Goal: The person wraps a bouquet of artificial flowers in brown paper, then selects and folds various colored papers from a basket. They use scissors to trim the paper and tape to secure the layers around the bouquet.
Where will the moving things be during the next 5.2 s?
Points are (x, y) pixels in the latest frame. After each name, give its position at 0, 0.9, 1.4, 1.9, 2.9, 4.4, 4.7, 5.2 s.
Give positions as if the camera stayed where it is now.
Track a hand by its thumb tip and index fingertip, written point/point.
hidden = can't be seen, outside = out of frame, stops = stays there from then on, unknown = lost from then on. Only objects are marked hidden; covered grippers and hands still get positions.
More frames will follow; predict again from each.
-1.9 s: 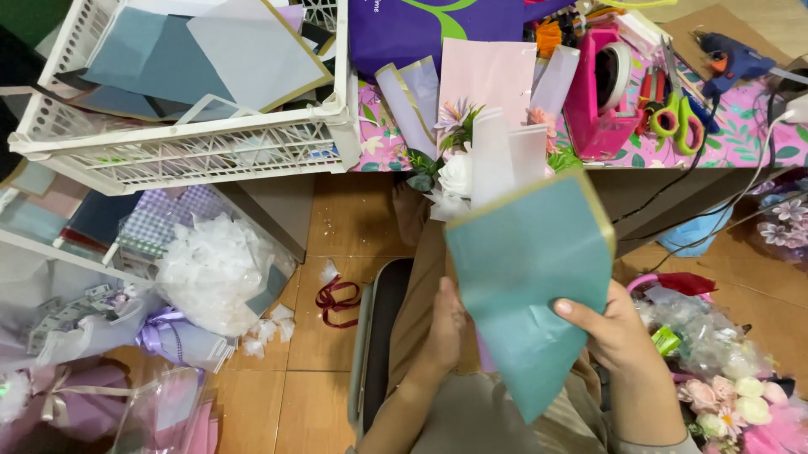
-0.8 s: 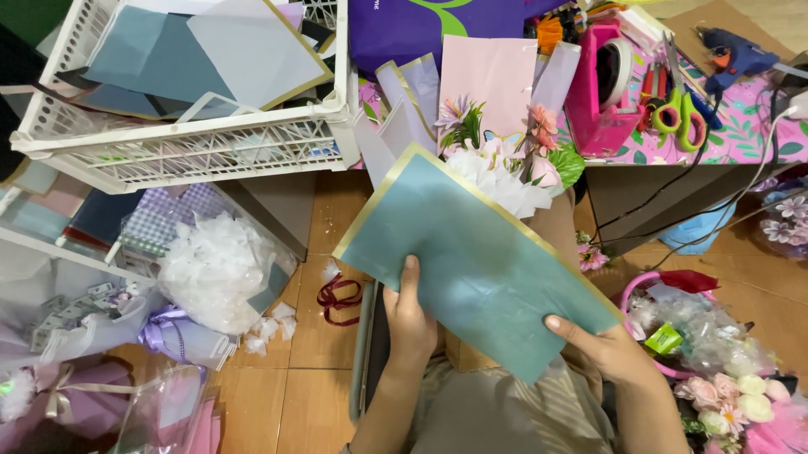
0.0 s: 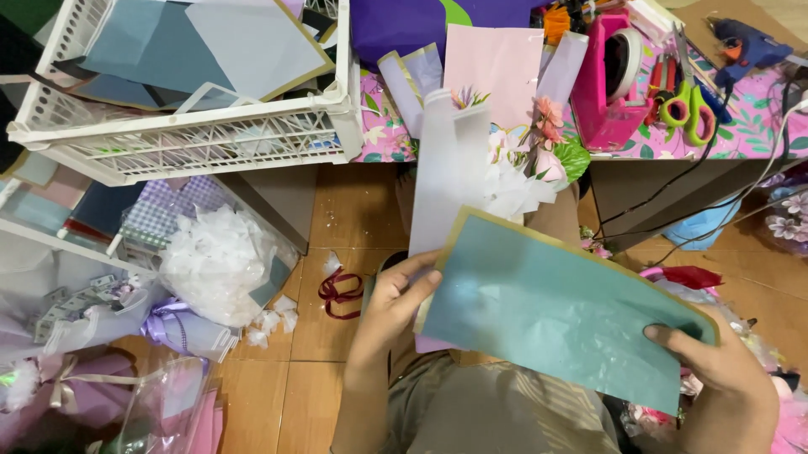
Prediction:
teal wrapping paper with gold border: (562, 310) (555, 278) (482, 262) (457, 259) (481, 279) (497, 277) stops
folded translucent lavender paper: (444, 202) (422, 210) (440, 191) (448, 197) (472, 206) (424, 198) stops
left hand: (440, 273)/(453, 251) (401, 241)/(436, 244) (484, 277)/(486, 251) (472, 261)/(466, 237) (488, 277)/(482, 250) (448, 253)/(442, 228) (448, 253)/(441, 237) (449, 253)/(441, 237)
right hand: (647, 329)/(641, 321) (659, 305)/(646, 291) (574, 304)/(555, 288) (552, 323)/(507, 313) (542, 330)/(520, 318) (642, 84)/(633, 104) (643, 84)/(639, 93) (637, 120)/(639, 128)

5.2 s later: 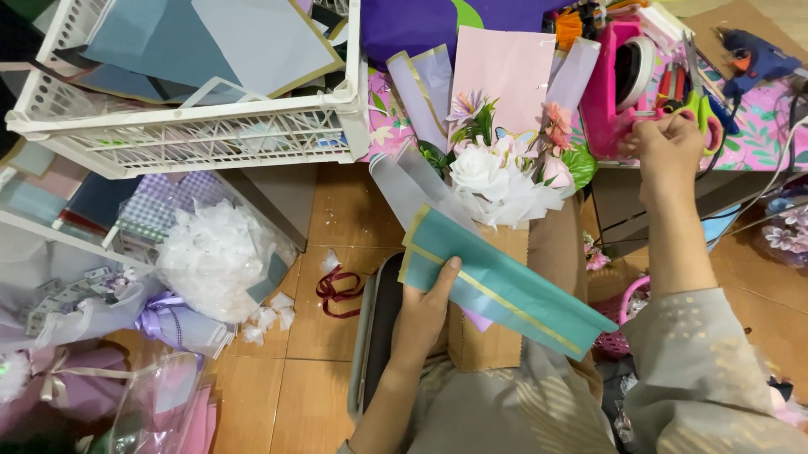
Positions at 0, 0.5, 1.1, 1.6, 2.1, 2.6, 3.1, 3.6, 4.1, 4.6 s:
teal wrapping paper with gold border: (502, 281) (499, 279) (497, 273) (500, 272) (505, 273) (499, 272) (510, 290) (504, 290) (618, 236) (622, 226)
folded translucent lavender paper: (427, 198) (423, 200) (413, 203) (427, 215) (439, 223) (436, 223) (459, 226) (451, 222) (461, 244) (459, 240)
piece of clear tape: (627, 130) (625, 144) (584, 237) (503, 301) (501, 294) hidden hidden hidden hidden hidden
left hand: (454, 260)/(445, 242) (452, 258)/(443, 241) (458, 260)/(460, 255) (477, 262)/(473, 300) (486, 272)/(477, 312) (480, 259)/(469, 305) (503, 280)/(480, 327) (489, 274)/(469, 321) (474, 279)/(492, 267) (486, 290)/(508, 275)
right hand: (643, 131)/(645, 139) (652, 136)/(654, 141) (588, 233)/(588, 224) (506, 301)/(502, 306) (508, 297)/(512, 306) (523, 305)/(530, 317) (508, 318)/(514, 285) (517, 327)/(513, 317) (616, 296)/(614, 287) (634, 313)/(629, 266)

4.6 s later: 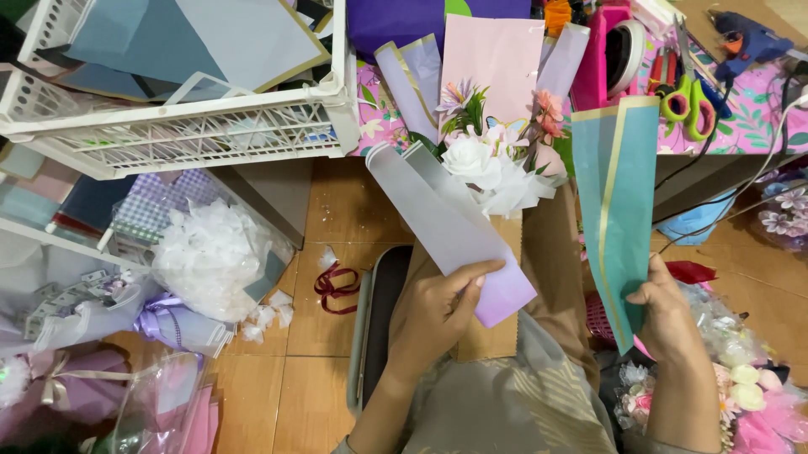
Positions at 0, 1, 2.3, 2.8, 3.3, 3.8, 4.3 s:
teal wrapping paper with gold border: (616, 214) (585, 216) (574, 206) (563, 201) (525, 150) (338, 57) (280, 4)
folded translucent lavender paper: (451, 232) (452, 233) (442, 232) (406, 227) (351, 226) (294, 229) (281, 234)
left hand: (479, 281)/(501, 266) (477, 284)/(502, 269) (466, 302)/(496, 290) (437, 294)/(464, 278) (388, 287)/(411, 267) (338, 285)/(353, 266) (317, 288)/(329, 268)
right hand: (630, 300)/(624, 254) (621, 271)/(616, 263) (616, 284)/(607, 256) (609, 281)/(600, 253) (584, 226)/(577, 203) (390, 104)/(384, 89) (330, 48)/(334, 21)

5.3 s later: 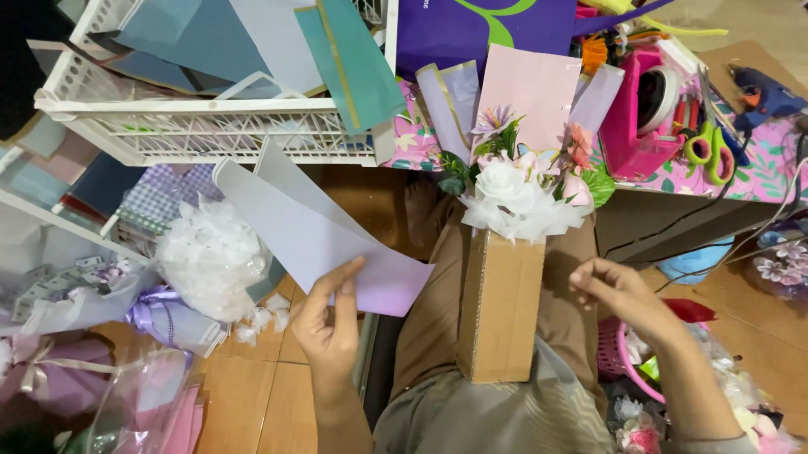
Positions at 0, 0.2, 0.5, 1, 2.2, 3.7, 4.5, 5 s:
folded translucent lavender paper: (317, 233) (316, 237) (320, 234) (463, 205) (478, 195) (420, 155) (423, 159) (425, 160)
artificial flower bouquet with cardboard base: (520, 208) (520, 208) (556, 212) (748, 260) outside (547, 213) (554, 218) (549, 221)
left hand: (347, 280)/(360, 263) (344, 286)/(357, 267) (351, 291)/(364, 273) (500, 317)/(538, 308) (480, 292)/(445, 238) (457, 216)/(453, 197) (458, 245)/(459, 246) (468, 241)/(467, 244)
right hand: (574, 275)/(571, 282) (540, 272)/(544, 251) (531, 271)/(539, 247) (638, 310)/(646, 272) (751, 320)/(747, 276) (527, 261)/(526, 251) (521, 264)/(526, 253) (518, 266)/(525, 253)

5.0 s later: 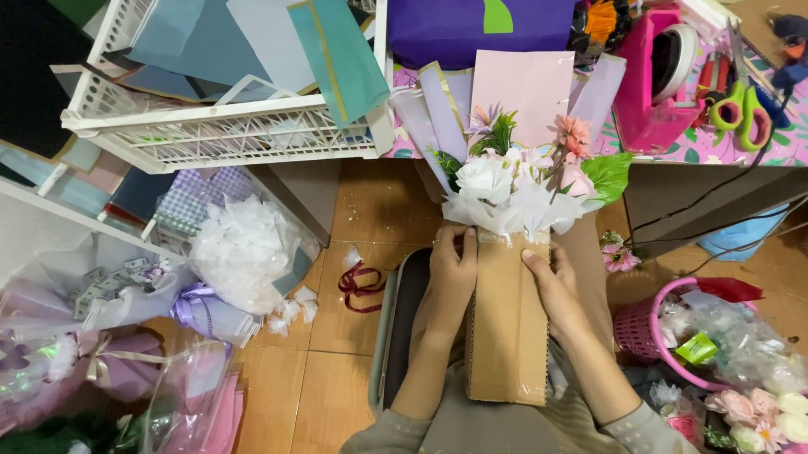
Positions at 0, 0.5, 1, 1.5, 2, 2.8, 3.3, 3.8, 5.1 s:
folded translucent lavender paper: (423, 149) (426, 149) (426, 139) (431, 138) stops
left hand: (471, 229)/(472, 231) (505, 239)/(475, 225) (500, 237)/(476, 223) (507, 239)/(478, 222) stops
right hand: (527, 251)/(536, 237) (527, 250)/(535, 237) (526, 247)/(533, 234) (550, 250)/(564, 235) (701, 103)/(709, 102) (698, 87)/(696, 99) (705, 115)/(715, 118) (716, 122)/(702, 125) (686, 126)/(702, 145)

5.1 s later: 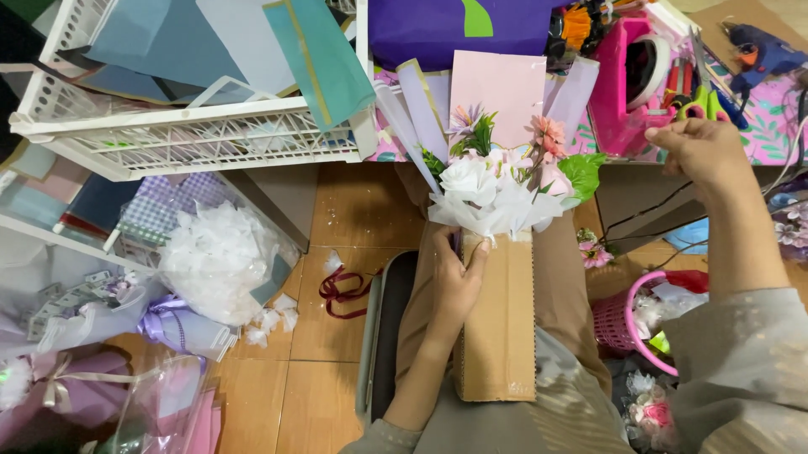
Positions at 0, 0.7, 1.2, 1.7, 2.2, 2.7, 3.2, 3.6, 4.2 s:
piece of clear tape: (648, 126) (660, 119) (657, 156) (516, 246) (447, 240) hidden hidden hidden hidden
left hand: (483, 245)/(459, 228) (483, 246)/(460, 232) (483, 246)/(460, 231) (481, 247)/(458, 232) (477, 260)/(454, 241) (479, 258)/(454, 239) (484, 256)/(453, 231) (478, 252)/(463, 233) (479, 247)/(467, 230)
right hand: (647, 128)/(662, 145) (662, 122)/(687, 140) (653, 153)/(680, 159) (528, 254)/(533, 257) (447, 239)/(449, 237) (457, 231)/(463, 227) (459, 232)/(456, 229) (466, 240)/(460, 235) (471, 243)/(465, 239)

